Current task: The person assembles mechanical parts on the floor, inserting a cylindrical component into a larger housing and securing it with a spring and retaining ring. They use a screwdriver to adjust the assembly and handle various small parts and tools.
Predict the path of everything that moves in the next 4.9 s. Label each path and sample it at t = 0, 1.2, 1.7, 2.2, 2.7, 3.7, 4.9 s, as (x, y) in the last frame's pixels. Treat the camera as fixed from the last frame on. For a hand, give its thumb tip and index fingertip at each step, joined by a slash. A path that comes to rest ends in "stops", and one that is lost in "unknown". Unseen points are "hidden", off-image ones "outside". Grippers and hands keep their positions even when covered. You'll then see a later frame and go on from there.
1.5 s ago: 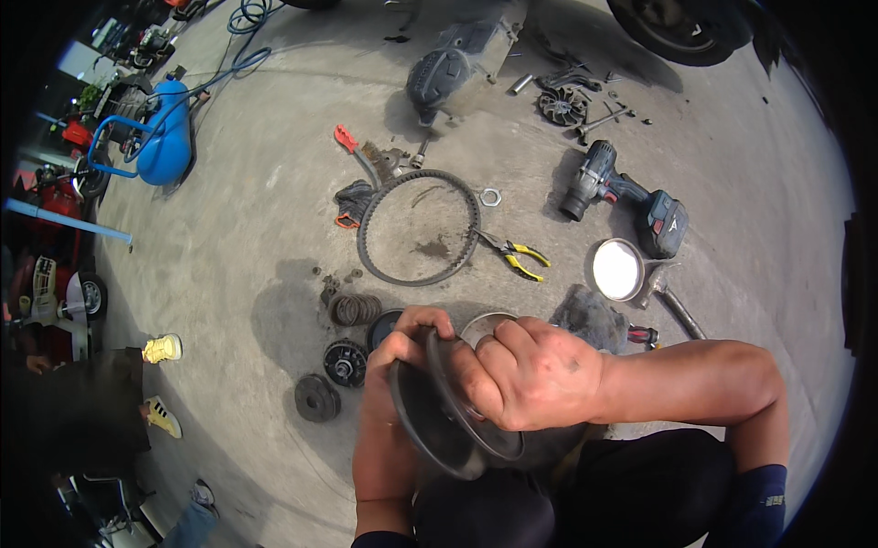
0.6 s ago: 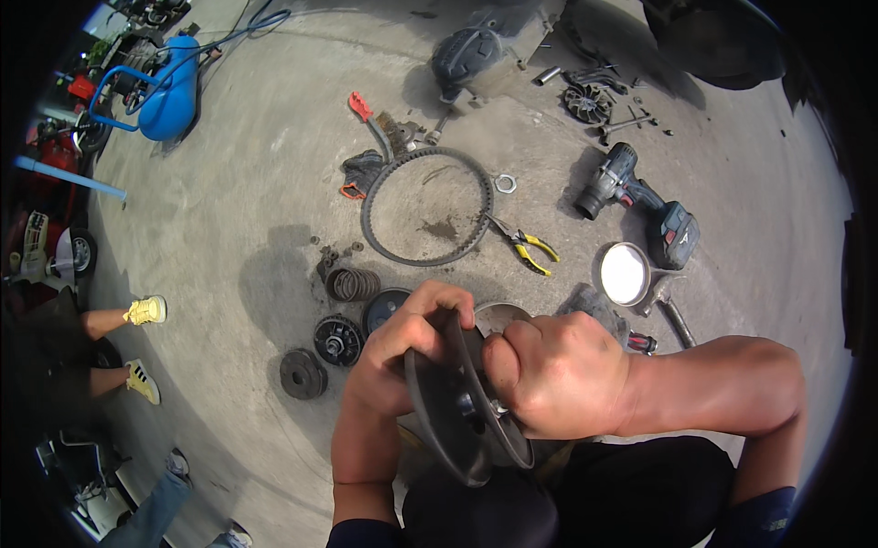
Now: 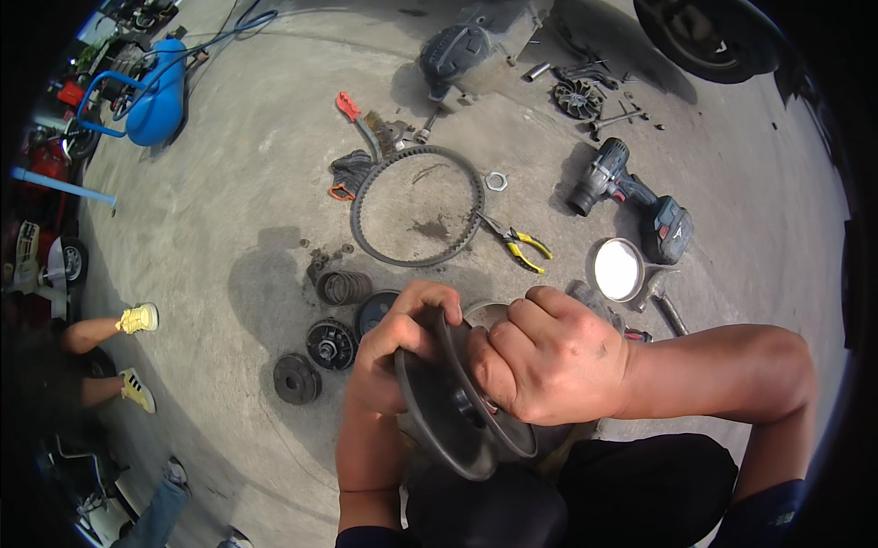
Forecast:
round steel pulley assembly with central shaft: (462, 395) (442, 411) (484, 357) (469, 343) (438, 366) (357, 406) (300, 440)
gray work glove with orange cuff: (350, 174) (350, 174) (350, 174) (350, 174) (350, 174) (350, 174) (412, 152)
left hand: (463, 369)/(434, 355) (403, 354)/(416, 361) (476, 397)/(456, 265) (383, 344)/(427, 263) (373, 362)/(436, 284) (262, 419)/(311, 341) (246, 465)/(256, 407)
right hand: (501, 362)/(500, 344) (490, 396)/(485, 369) (538, 361)/(519, 300) (605, 333)/(617, 252) (601, 354)/(597, 323) (531, 239)/(519, 201) (421, 127)/(410, 121)

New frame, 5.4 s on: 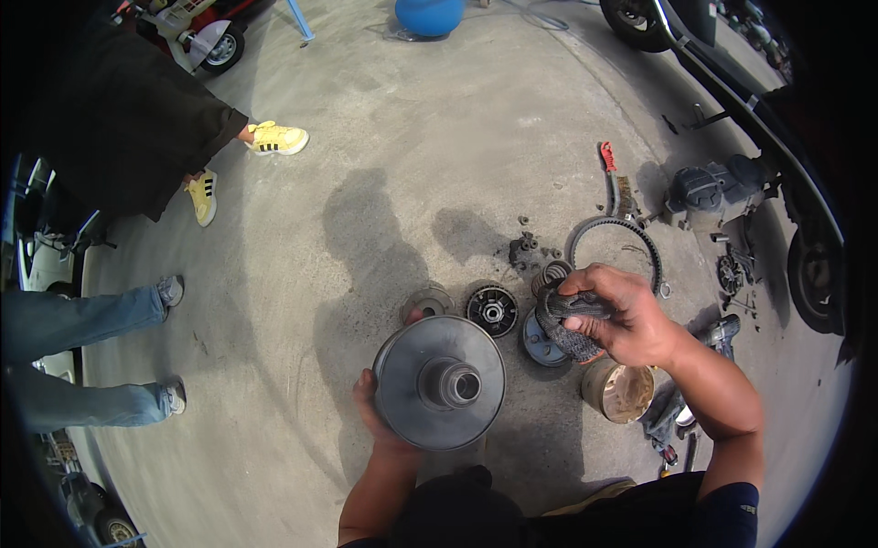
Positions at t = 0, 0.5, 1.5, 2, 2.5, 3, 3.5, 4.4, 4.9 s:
round steel pulley assembly with central shaft: (439, 382) (476, 411) (438, 362) (445, 373) (451, 381) (456, 374) (470, 361) (504, 368) (398, 393)
gray work glove with orange cuff: (571, 321) (456, 381) (510, 439) (504, 453) stops
yellow-handled needle-nose pliers: (655, 340) (655, 340) (655, 340) (655, 340) (655, 340) (655, 340) (652, 337) (646, 332) (684, 314)
left hand: (357, 370)/(409, 316) (409, 374)/(471, 350) (380, 375)/(399, 307) (408, 383)/(417, 318) (448, 408)/(418, 321) (453, 399)/(428, 317) (403, 354)/(447, 313) (432, 349)/(482, 325) (358, 394)/(377, 377)
right hand: (571, 327)/(568, 294) (497, 390)/(466, 384) (512, 430)/(493, 403) (493, 373)/(491, 353) (487, 380)/(489, 370) (493, 378)/(491, 360) (598, 320)/(604, 240) (641, 351)/(660, 327) (686, 330)/(692, 311)

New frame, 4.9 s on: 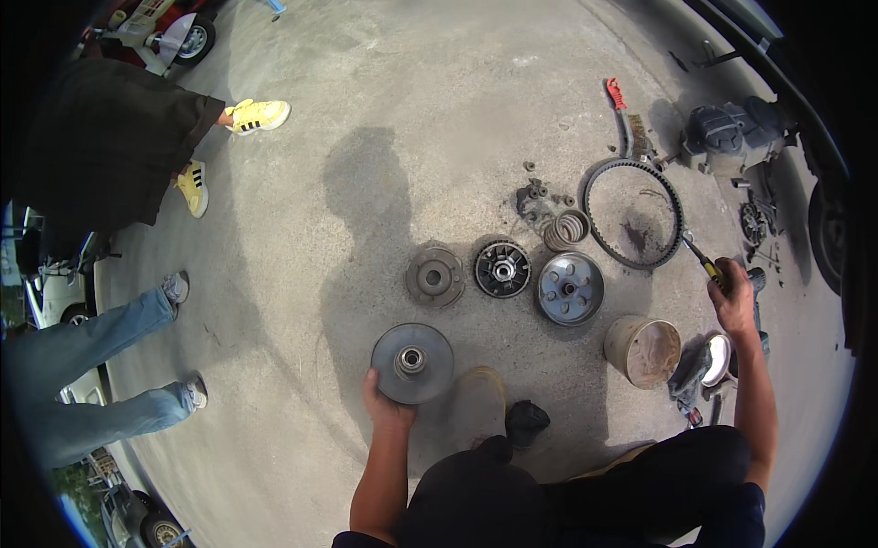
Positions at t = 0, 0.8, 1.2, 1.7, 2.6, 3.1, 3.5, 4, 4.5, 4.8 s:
round steel pulley assembly with central shaft: (412, 363) (403, 364) (402, 365) (403, 365) (407, 367) (404, 369) (398, 368) (393, 363) stops
yellow-handled needle-nose pliers: (709, 267) (392, 337) (400, 351) (383, 352) (384, 356) (422, 321) (441, 320) (401, 355) (398, 356) (427, 334)
left hand: (370, 368)/(389, 348) (416, 383)/(384, 366) (417, 371)/(392, 363) (419, 371)/(393, 363) (423, 374)/(397, 366) (417, 374)/(390, 363) (411, 374)/(382, 363) (404, 376)/(381, 357) stops
right hand: (712, 285)/(718, 263) (395, 350)/(398, 329) (401, 357)/(401, 341) (381, 355)/(388, 343) (385, 355)/(385, 346) (424, 327)/(429, 316) (439, 321)/(446, 310) (399, 359)/(400, 348) (394, 357)/(396, 349) (423, 341)/(428, 330)

